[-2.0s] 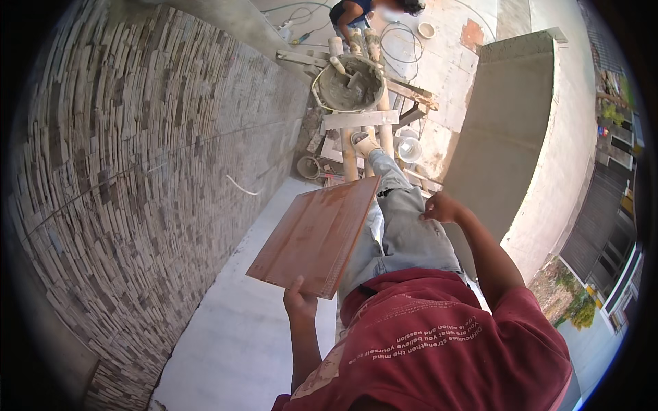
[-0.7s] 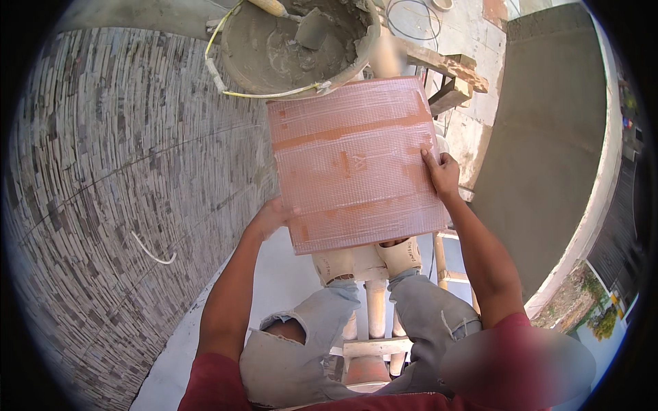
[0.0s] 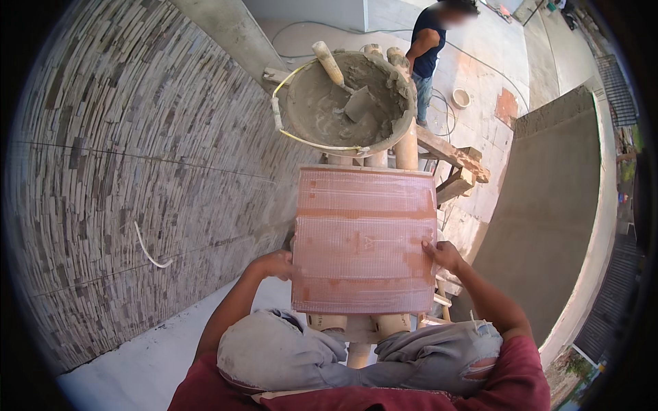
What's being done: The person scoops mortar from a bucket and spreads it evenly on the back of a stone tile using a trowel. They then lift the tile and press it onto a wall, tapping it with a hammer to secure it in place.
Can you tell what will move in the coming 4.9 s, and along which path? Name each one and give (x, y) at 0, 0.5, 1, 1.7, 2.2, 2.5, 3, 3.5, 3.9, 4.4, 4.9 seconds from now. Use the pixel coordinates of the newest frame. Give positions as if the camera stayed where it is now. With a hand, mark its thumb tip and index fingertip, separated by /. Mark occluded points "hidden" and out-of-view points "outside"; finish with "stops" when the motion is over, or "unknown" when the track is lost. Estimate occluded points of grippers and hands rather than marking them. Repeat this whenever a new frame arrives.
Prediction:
mortar bucket with yellow handle: (347, 103) (344, 108) (370, 100) (404, 132) (408, 137) (413, 137) (405, 135) (398, 130) (398, 115) (409, 127) (410, 132)
trowel with wooden handle: (345, 88) (345, 88) (389, 119) (459, 161) (409, 168) (445, 132) (427, 150) (385, 158) (399, 128) (416, 105) (430, 113)
left hand: (306, 271)/(300, 265) (278, 101)/(289, 111) (311, 83)/(324, 87) (377, 77)/(361, 93) (398, 78)/(377, 83) (414, 79)/(388, 79) (384, 74)/(375, 88) (362, 65)/(362, 82) (363, 57)/(359, 72) (396, 65)/(384, 82) (397, 73)/(383, 87)
right hand: (420, 247)/(431, 256) (326, 57)/(313, 40) (398, 121)/(403, 121) (455, 177)/(462, 183) (414, 180)/(422, 176) (450, 153)/(459, 141) (436, 174)/(437, 175) (389, 180)/(390, 179) (417, 151)/(410, 132) (426, 126)/(431, 116) (431, 141)/(434, 135)

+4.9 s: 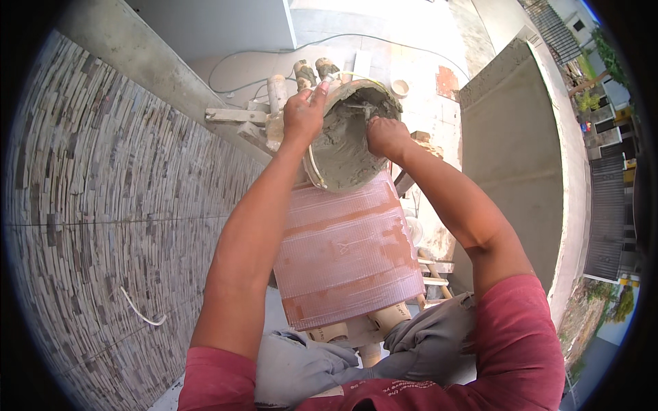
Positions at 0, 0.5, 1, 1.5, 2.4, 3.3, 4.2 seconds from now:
mortar bucket with yellow handle: (351, 135) (351, 132) (345, 132) (352, 134) (344, 135) (293, 114) (293, 114)
trowel with wooden handle: (368, 111) (346, 124) (353, 115) (373, 112) (348, 164) (344, 137) (368, 256)
left hand: (325, 83)/(316, 99) (320, 84)/(308, 100) (306, 93)/(297, 105) (333, 88)/(323, 100) (305, 88)/(303, 103) (220, 117)/(229, 132) (280, 282)/(296, 289)
right hand: (375, 136)/(377, 130) (360, 145)/(362, 132) (367, 135)/(369, 130) (383, 133)/(384, 127) (351, 171)/(353, 167) (350, 147)/(350, 155) (374, 275)/(381, 267)

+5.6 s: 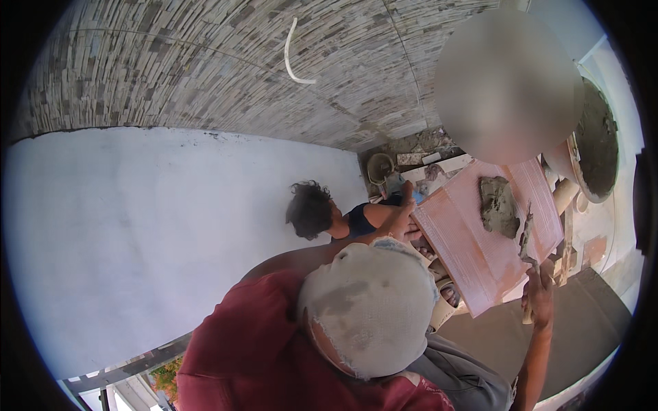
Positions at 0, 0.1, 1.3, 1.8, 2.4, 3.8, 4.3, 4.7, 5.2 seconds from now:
square tile with reddish back: (488, 226) (488, 226) (499, 215) (490, 226) (489, 223) (496, 214) stops
trowel with wooden handle: (529, 259) (530, 260) (509, 250) (505, 266) (527, 252) (545, 211) (542, 202) (526, 210) (534, 209)
left hand: (412, 196)/(419, 210) (413, 199)/(418, 210) (424, 243)/(406, 194) stops
right hand: (535, 267)/(531, 272) (532, 268)/(526, 278) (513, 263)/(522, 258) (520, 268)/(507, 283) (526, 272)/(532, 258) (545, 231)/(550, 222) (543, 213)/(548, 211) (529, 216)/(534, 217) (546, 213)/(533, 221)

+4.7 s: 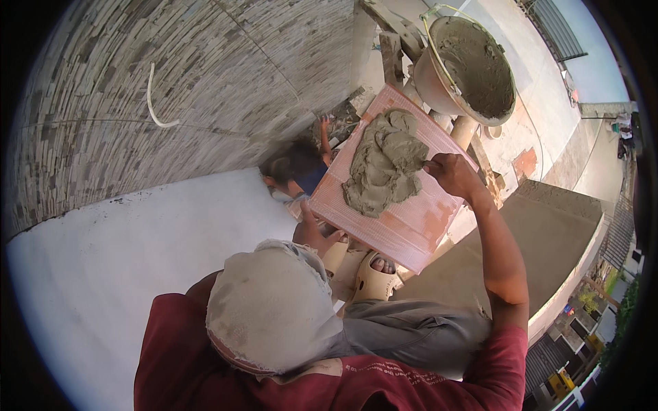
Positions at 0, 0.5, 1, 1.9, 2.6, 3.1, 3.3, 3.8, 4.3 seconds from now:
trowel with wooden handle: (424, 163) (431, 159) (425, 164) (418, 148) (412, 212) (380, 232) (388, 214) (386, 225) (387, 216)
right hand: (429, 167)/(435, 166) (445, 157)/(435, 170) (431, 167)/(435, 168) (426, 142)/(428, 160) (423, 203)/(421, 223) (393, 224)/(390, 239) (398, 209)/(396, 226) (391, 226)/(401, 236) (398, 231)/(402, 222)

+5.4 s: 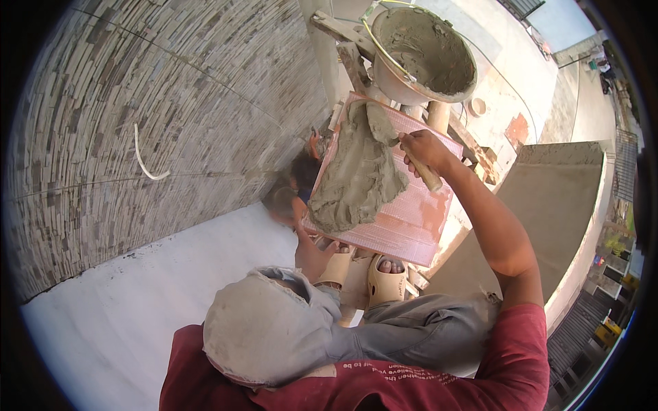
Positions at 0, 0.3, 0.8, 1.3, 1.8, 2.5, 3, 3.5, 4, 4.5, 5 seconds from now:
square tile with reddish back: (383, 180) (384, 179) (384, 180) (381, 179) (378, 184) (383, 180) (396, 188) stops
mortar bucket with yellow handle: (422, 57) (422, 57) (422, 57) (422, 57) (422, 57) (422, 57) (422, 57) (415, 53) (408, 56) (413, 57) (436, 77)
trowel with wooden handle: (396, 141) (376, 136) (393, 123) (384, 176) (365, 225) (405, 224) (434, 176) (451, 103) (471, 156) (460, 120) (495, 153)
left hand: (335, 245)/(297, 219) (336, 245)/(298, 219) (333, 246)/(297, 220) (334, 246)/(297, 219) (336, 246)/(297, 219) (335, 243)/(297, 216) (303, 144)/(290, 131) (370, 41)/(369, 53) (358, 45)/(357, 54) (363, 47)/(362, 53) (399, 72)/(393, 62)
right hand: (401, 135)/(405, 153) (377, 125)/(375, 145) (394, 129)/(403, 128) (384, 173)/(400, 187) (365, 224)/(382, 230) (418, 228)/(423, 226) (449, 199)/(449, 191) (449, 122)/(458, 117) (468, 170)/(474, 163) (466, 126)/(457, 129) (499, 173)/(500, 165)

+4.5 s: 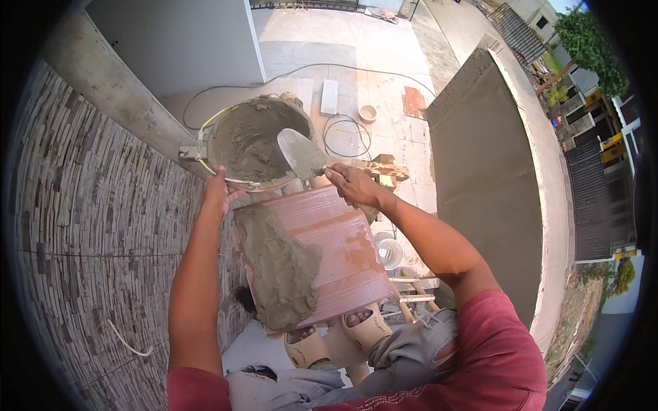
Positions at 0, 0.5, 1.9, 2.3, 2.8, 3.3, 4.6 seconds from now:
mortar bucket with yellow handle: (261, 144) (282, 152) (320, 167) (316, 167) (317, 167) (322, 174) (286, 159)
trowel with wooden handle: (323, 170) (367, 172) (318, 175) (301, 157) (327, 159) (335, 177) (377, 282)
left hand: (221, 167)/(225, 170) (251, 174)/(245, 166) (287, 181)/(283, 160) (281, 176)/(277, 157) (284, 175)/(279, 157) (294, 185)/(292, 161) (230, 151)/(233, 150)
right hand: (328, 172)/(328, 177) (382, 185)/(381, 176) (328, 195)/(329, 191) (308, 184)/(311, 173) (336, 175)/(340, 178) (339, 184)/(347, 185) (393, 297)/(386, 284)

